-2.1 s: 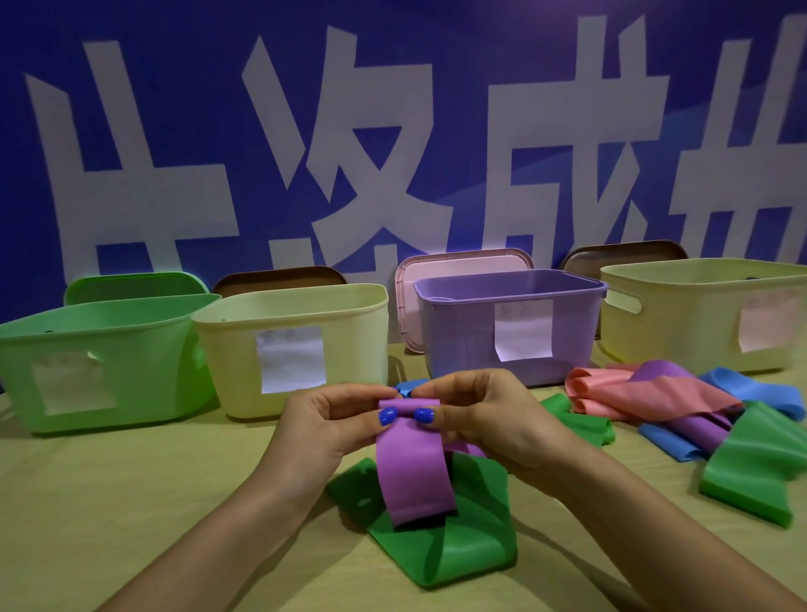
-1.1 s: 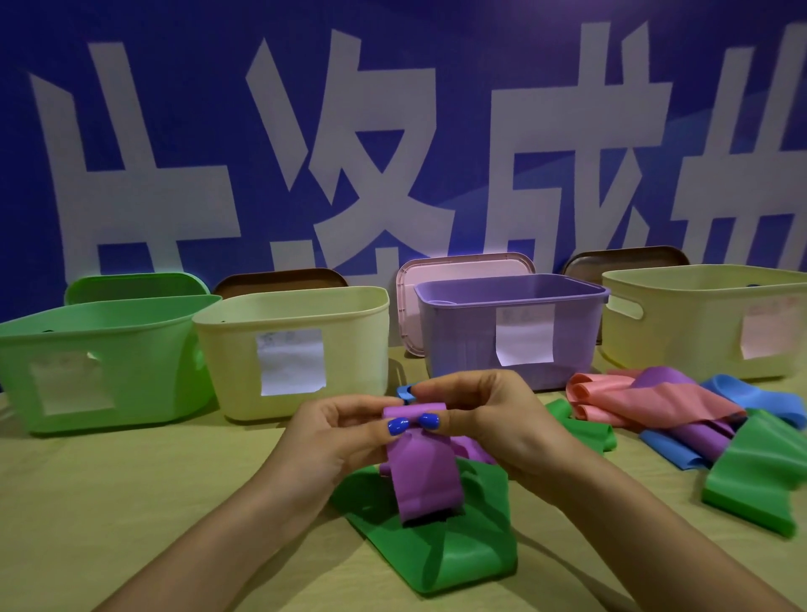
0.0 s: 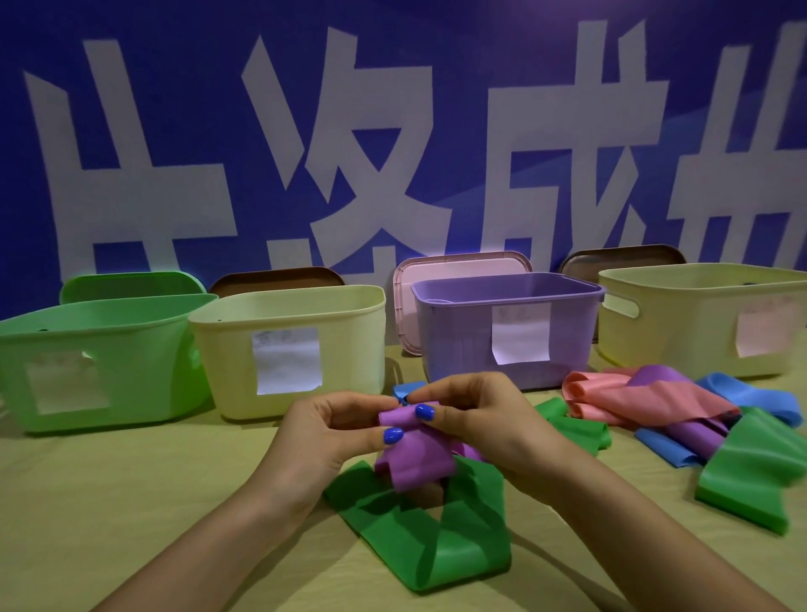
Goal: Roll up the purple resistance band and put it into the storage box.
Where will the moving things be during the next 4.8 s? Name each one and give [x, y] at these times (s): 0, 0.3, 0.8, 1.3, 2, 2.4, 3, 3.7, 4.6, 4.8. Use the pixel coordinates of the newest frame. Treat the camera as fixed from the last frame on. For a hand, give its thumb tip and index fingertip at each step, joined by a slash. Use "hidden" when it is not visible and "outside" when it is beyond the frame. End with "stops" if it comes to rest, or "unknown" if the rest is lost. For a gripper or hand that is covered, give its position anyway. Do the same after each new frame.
left hand: [401, 444]/[402, 404] [395, 418]/[407, 409] [392, 424]/[406, 406] [389, 417]/[401, 395] [389, 410]/[391, 401] [396, 422]/[396, 392] [405, 442]/[409, 407] [413, 438]/[403, 397] [390, 401]/[416, 421] [390, 408]/[412, 423]
right hand: [416, 408]/[404, 401] [423, 408]/[411, 395] [403, 408]/[394, 396] [406, 406]/[406, 394] [406, 419]/[396, 404] [412, 432]/[401, 386] [423, 433]/[406, 404] [409, 440]/[402, 406] [403, 410]/[402, 414] [400, 416]/[399, 413]

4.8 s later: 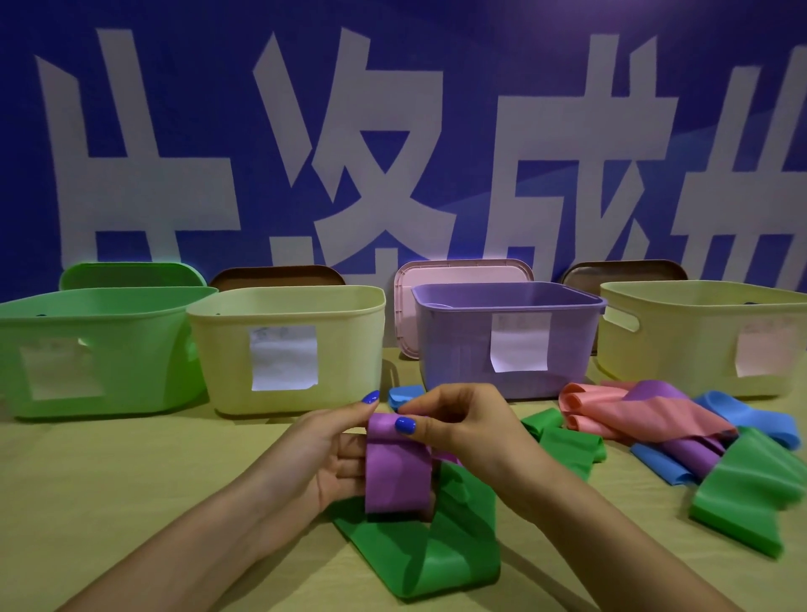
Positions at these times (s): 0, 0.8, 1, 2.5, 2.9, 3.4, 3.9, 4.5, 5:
purple resistance band: [398, 463] [395, 462] [388, 457] [390, 447] [388, 454] [398, 465] [411, 421] [424, 435] [413, 440]
left hand: [385, 410]/[406, 427] [387, 432]/[402, 415] [384, 439]/[385, 396] [366, 390]/[389, 399] [368, 376]/[386, 403] [407, 428]/[404, 390] [407, 449]/[399, 340] [388, 469]/[403, 388] [385, 467]/[392, 392]
right hand: [394, 420]/[394, 416] [386, 428]/[382, 379] [394, 413]/[382, 386] [386, 424]/[391, 389] [384, 412]/[385, 399] [376, 429]/[388, 402] [383, 455]/[383, 336] [428, 427]/[404, 393] [402, 437]/[385, 394]

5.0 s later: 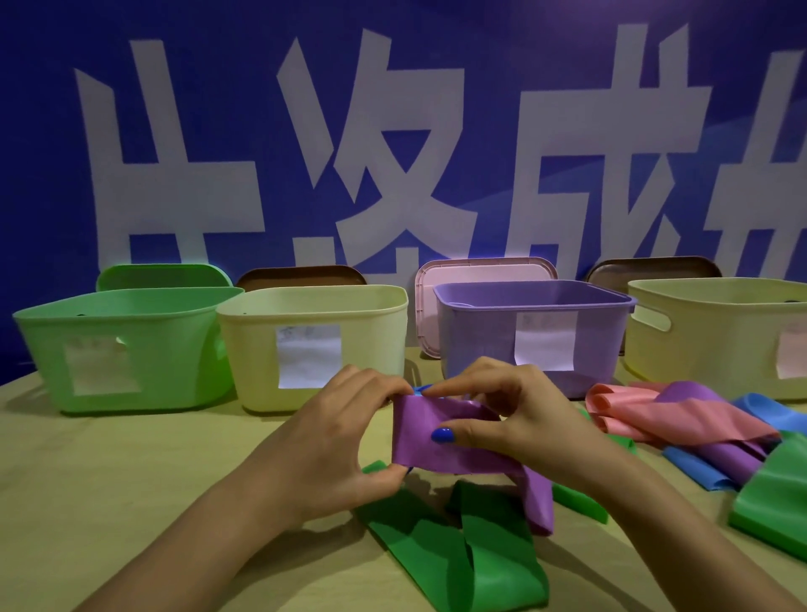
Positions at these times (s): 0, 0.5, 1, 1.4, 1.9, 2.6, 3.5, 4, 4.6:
purple resistance band: [441, 439] [433, 434] [409, 412] [444, 440] [460, 460] [467, 477] [470, 463] [480, 442] [460, 442]
left hand: [413, 466]/[419, 391] [409, 449]/[410, 380] [400, 431]/[397, 375] [415, 459]/[416, 388] [434, 477]/[439, 400] [426, 494]/[432, 416] [455, 465]/[446, 377] [453, 413]/[454, 389] [424, 422]/[446, 401]
right hand: [431, 436]/[414, 393] [430, 418]/[420, 402] [426, 435]/[416, 433] [409, 427]/[425, 407] [419, 434]/[432, 455] [423, 471]/[443, 491] [439, 427]/[449, 472] [440, 409]/[442, 441] [443, 444]/[438, 446]

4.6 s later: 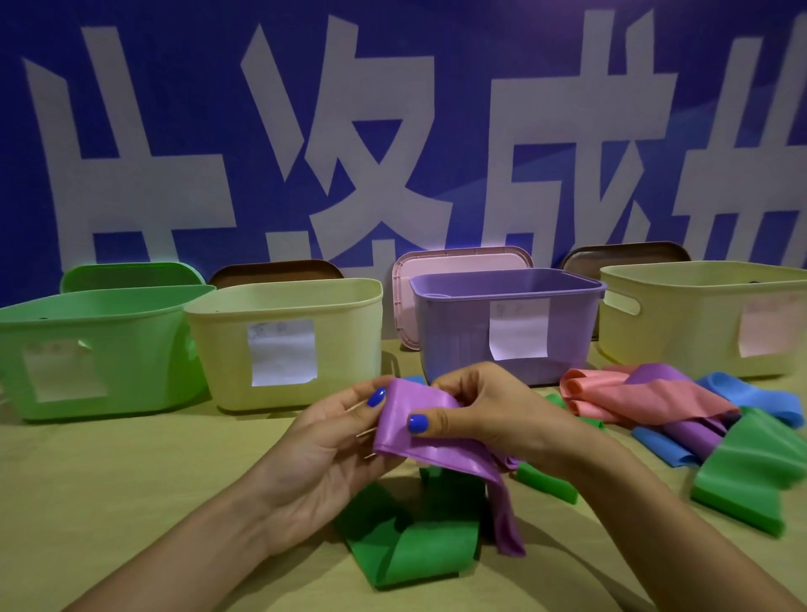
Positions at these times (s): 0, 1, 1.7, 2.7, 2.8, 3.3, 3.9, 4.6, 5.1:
purple resistance band: [429, 432] [417, 429] [423, 426] [418, 430] [418, 433] [416, 425] [408, 403] [410, 400] [412, 417]
left hand: [392, 413]/[415, 392] [395, 393]/[414, 389] [390, 390]/[424, 395] [392, 411]/[417, 418] [397, 414]/[422, 422] [391, 407]/[421, 414] [382, 394]/[391, 378] [385, 387]/[422, 377] [394, 399]/[418, 384]
right hand: [407, 434]/[409, 437] [382, 418]/[396, 413] [391, 417]/[407, 396] [393, 415]/[404, 411] [391, 414]/[404, 407] [396, 420]/[390, 403] [405, 404]/[415, 398] [415, 392]/[411, 375] [404, 404]/[404, 382]

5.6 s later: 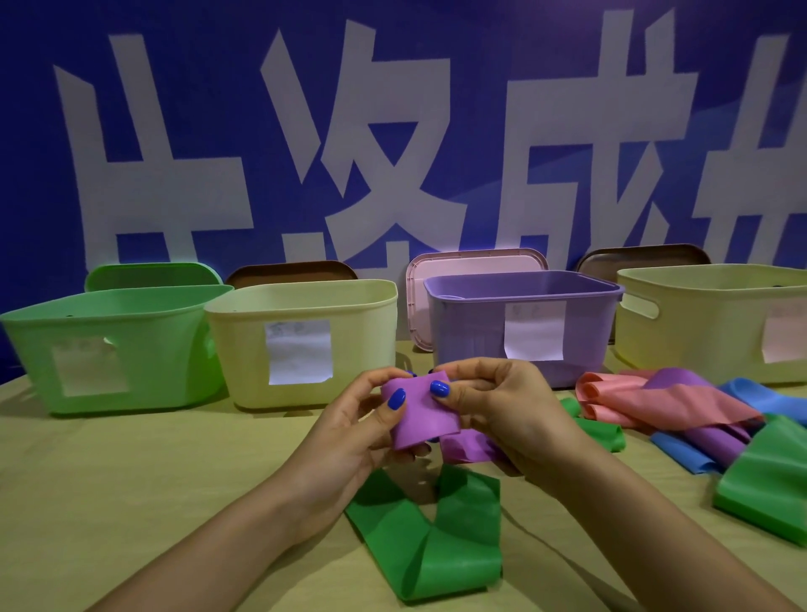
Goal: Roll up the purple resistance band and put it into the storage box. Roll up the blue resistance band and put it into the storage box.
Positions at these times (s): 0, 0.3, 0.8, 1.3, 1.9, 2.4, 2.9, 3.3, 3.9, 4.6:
purple resistance band: [420, 410] [425, 413] [411, 411] [426, 392] [416, 394] [486, 291] hidden hidden hidden hidden
blue resistance band: [408, 392] [408, 392] [408, 392] [408, 392] [408, 392] [408, 392] [408, 392] [409, 402] [441, 364] [466, 364]
left hand: [406, 400]/[417, 376] [408, 404]/[418, 384] [397, 400]/[417, 374] [432, 419]/[430, 382] [424, 410]/[428, 394] [408, 409]/[402, 367] [384, 413]/[409, 382] [362, 417]/[406, 403] [436, 436]/[408, 365] [424, 465]/[405, 390]
right hand: [428, 393]/[427, 381] [423, 402]/[431, 388] [401, 412]/[379, 386] [406, 394]/[407, 396] [408, 387]/[409, 391] [475, 283]/[475, 277] [466, 283]/[478, 262] [427, 393]/[445, 406] [471, 338]/[461, 331] [524, 312]/[513, 298]

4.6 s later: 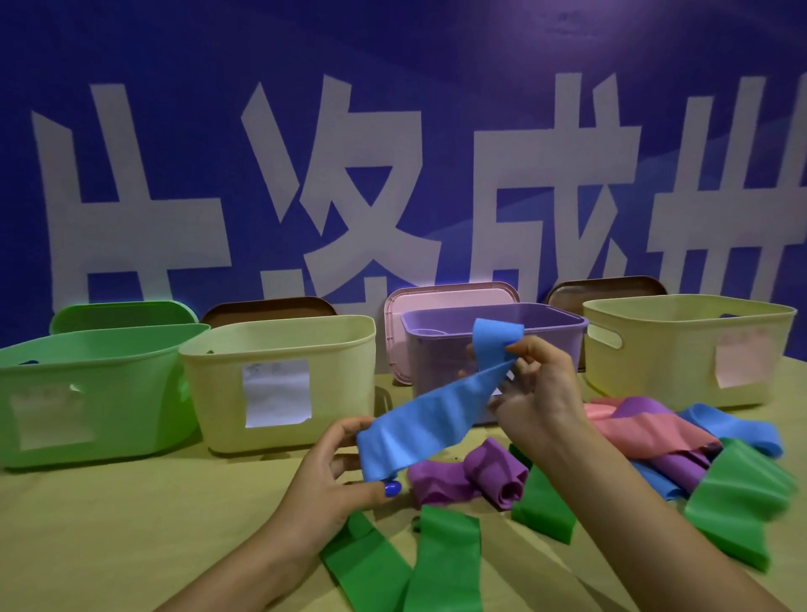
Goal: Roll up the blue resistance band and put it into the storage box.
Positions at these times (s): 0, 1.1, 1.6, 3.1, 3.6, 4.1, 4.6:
blue resistance band: [439, 410] [396, 503] [372, 548] [384, 510] [381, 511] [379, 509] [370, 511]
left hand: [404, 508]/[384, 430] [329, 414]/[339, 400] [370, 441]/[362, 435] [432, 511]/[431, 478] [375, 422]/[437, 468] [380, 424]/[430, 460] [383, 448]/[393, 462]
right hand: [496, 349]/[485, 336] [474, 382]/[415, 312] [390, 411]/[385, 386] [400, 389]/[392, 401] [407, 391]/[402, 398] [409, 383]/[405, 391] [406, 396]/[400, 408]

